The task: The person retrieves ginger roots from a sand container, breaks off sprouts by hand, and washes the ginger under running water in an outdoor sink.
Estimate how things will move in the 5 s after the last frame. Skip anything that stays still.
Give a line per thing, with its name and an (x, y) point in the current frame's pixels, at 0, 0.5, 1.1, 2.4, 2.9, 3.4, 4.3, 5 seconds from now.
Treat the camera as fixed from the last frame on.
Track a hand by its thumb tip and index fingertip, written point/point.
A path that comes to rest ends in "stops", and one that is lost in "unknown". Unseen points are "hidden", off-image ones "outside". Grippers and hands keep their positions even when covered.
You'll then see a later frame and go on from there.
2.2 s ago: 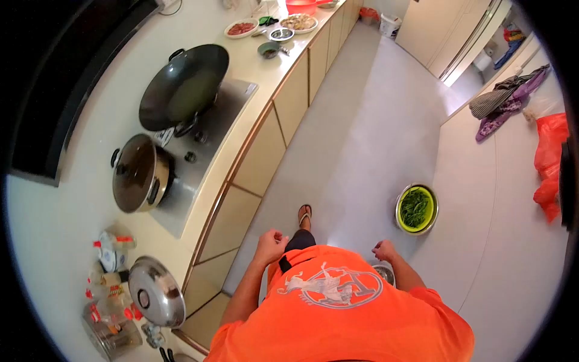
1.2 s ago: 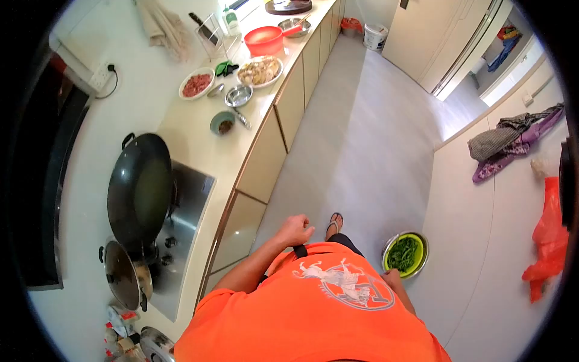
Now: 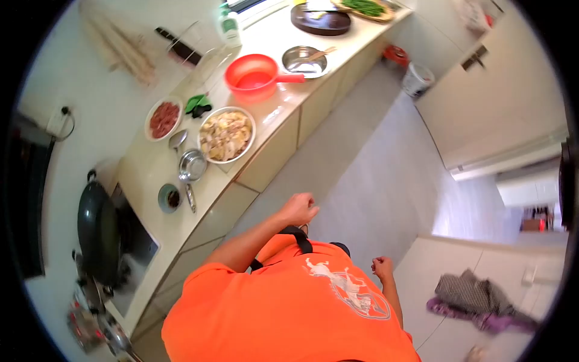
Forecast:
small steel bowl: (193, 165) (193, 165) (193, 166) (273, 64) (303, 32) (306, 17) (290, 41) (287, 44)
cleaver with wooden handle: (320, 5) (320, 5) (320, 5) (320, 5) (320, 5) (320, 5) (319, 9) (345, 5)
left hand: (317, 209)/(311, 203) (246, 175)/(247, 177) (197, 177)/(199, 178) (278, 72)/(282, 78) (307, 34)/(310, 39) (307, 17)/(308, 20) (291, 39)/(286, 43) (326, 11)/(314, 10)
right hand: (373, 260)/(374, 261) (394, 214)/(394, 215) (390, 182)/(391, 182) (409, 118)/(410, 119) (403, 107)/(404, 109) (380, 24)/(380, 24) (344, 9)/(341, 7) (357, 2)/(359, 6)

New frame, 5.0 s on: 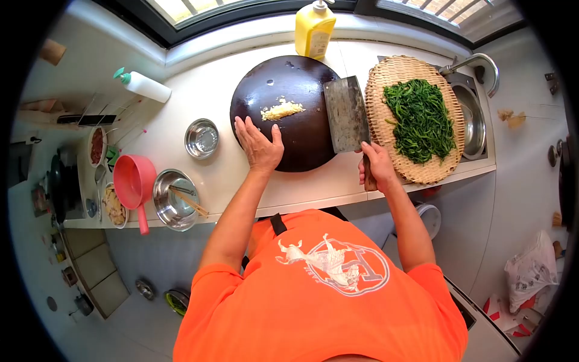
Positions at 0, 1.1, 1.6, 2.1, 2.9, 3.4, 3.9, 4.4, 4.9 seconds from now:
cleaver with wooden handle: (349, 120) (317, 114) (303, 120) (292, 130) (225, 144) (241, 137) (220, 135) (231, 137) (308, 111)
chopped garlic: (282, 110) (282, 110) (280, 112) (271, 114) (224, 130) (199, 140) stops
left hand: (275, 128)/(247, 117) (297, 111)/(261, 96) (295, 110)/(259, 97) (287, 108)/(254, 98) (197, 122)/(181, 121) (170, 123)/(171, 121) (203, 135)/(175, 122) (188, 141)/(180, 137) (236, 136)/(235, 133)
right hand: (364, 143)/(358, 152) (336, 133)/(334, 143) (321, 138)/(322, 148) (306, 145)/(309, 156) (236, 155)/(246, 165) (261, 152)/(269, 166) (231, 145)/(237, 158) (246, 154)/(253, 166) (315, 140)/(319, 150)

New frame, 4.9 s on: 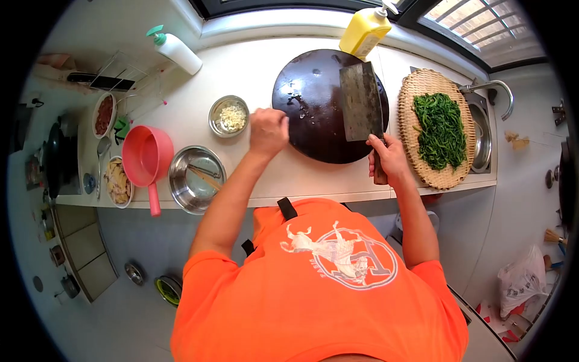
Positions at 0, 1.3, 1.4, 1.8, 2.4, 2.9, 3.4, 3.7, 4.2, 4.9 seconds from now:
cleaver with wooden handle: (363, 107) (353, 100) (352, 99) (341, 99) (331, 99) (331, 100) stops
left hand: (284, 118)/(284, 115) (235, 114)/(236, 111) (265, 121)/(265, 118) (297, 137)/(300, 135) (233, 106)/(232, 103) (209, 102)/(219, 102) (205, 114)/(219, 116) (197, 115)/(212, 117) (180, 112)/(210, 110) (170, 117)/(202, 110)
right hand: (371, 135)/(370, 145) (362, 140)/(364, 150) (359, 139)/(362, 146) (359, 143)/(363, 129) (347, 141)/(352, 132) (341, 142)/(346, 142) (240, 127)/(229, 115) (241, 117)/(235, 112) (218, 132)/(220, 131) (214, 120)/(218, 120)

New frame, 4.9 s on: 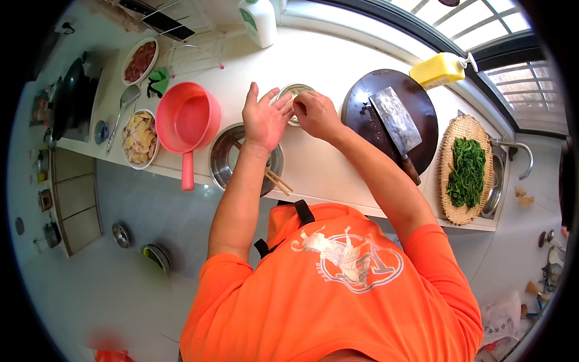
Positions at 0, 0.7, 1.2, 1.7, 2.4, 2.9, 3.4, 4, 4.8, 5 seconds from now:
beige door with black handle: (493, 342) (493, 342) (493, 342) (493, 342) (493, 342) (493, 342) (403, 356) (399, 361) (300, 355) (292, 352)
left hand: (253, 85)/(281, 90) (244, 85)/(263, 88) (250, 87)/(282, 89) (264, 84)/(282, 85) (334, 114)/(329, 106) (424, 240)/(423, 237) (430, 283)/(428, 279) (454, 284)/(453, 283) (420, 308)/(419, 305) (411, 309)/(410, 307)
right hand: (296, 106)/(299, 107) (301, 93)/(301, 90) (288, 120)/(290, 120) (300, 103)/(303, 103) (360, 171)/(355, 167) (438, 307)/(436, 307) (426, 339)/(429, 343) (392, 351)/(394, 360) (290, 325)/(292, 321) (293, 316)/(295, 314)

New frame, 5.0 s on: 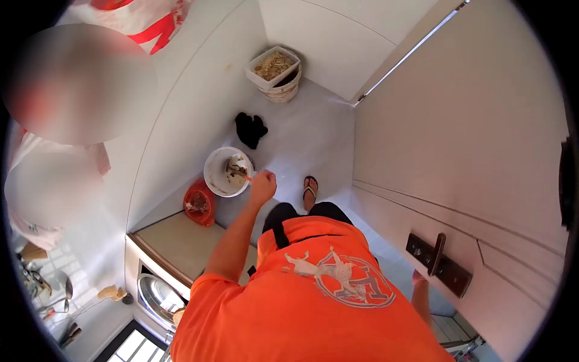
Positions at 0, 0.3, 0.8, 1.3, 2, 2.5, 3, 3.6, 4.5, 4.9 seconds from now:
beige door with black handle: (457, 172) (318, 58) stops
bunch of sprouted ginger roots: hidden hidden hidden hidden (268, 58) (280, 57) (283, 66) stops
left hand: (272, 175)/(272, 176) (276, 146)/(277, 149) (272, 106)/(271, 109) (280, 113)/(280, 116) (293, 103)/(292, 104) (288, 90)/(288, 93) (294, 102)/(293, 104) (294, 105)/(294, 108) (291, 101)/(291, 104) (291, 101)/(291, 104)
right hand: (422, 260)/(419, 256) (377, 258)/(375, 262) (359, 127)/(360, 133) (284, 61)/(286, 58) (269, 59)/(271, 60) (280, 56)/(281, 56) (284, 68)/(282, 65) (284, 61)/(284, 63) (286, 64)/(284, 64) (282, 66)/(284, 66)

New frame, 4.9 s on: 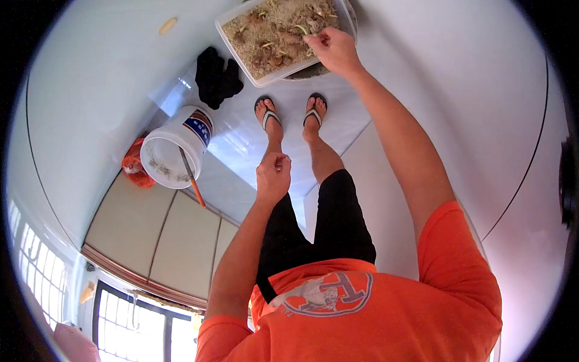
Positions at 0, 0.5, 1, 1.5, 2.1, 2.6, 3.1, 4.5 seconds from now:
bunch of sprouted ginger roots: (318, 40) (315, 36) (296, 40) (313, 41) (312, 43) (255, 38) (254, 60) (252, 83)
left hand: (287, 159)/(285, 159) (288, 158)/(286, 157) (287, 159)/(284, 158) (285, 127)/(285, 129) (273, 34)/(273, 34) (254, 23)/(254, 19) (244, 49)/(250, 47) (242, 72)/(249, 68)
right hand: (313, 42)/(318, 42) (313, 37)/(312, 25) (292, 44)/(295, 28) (306, 33)/(304, 31) (312, 29)/(306, 26) (299, 39)/(299, 33) (290, 53)/(292, 46) (293, 47)/(299, 42)

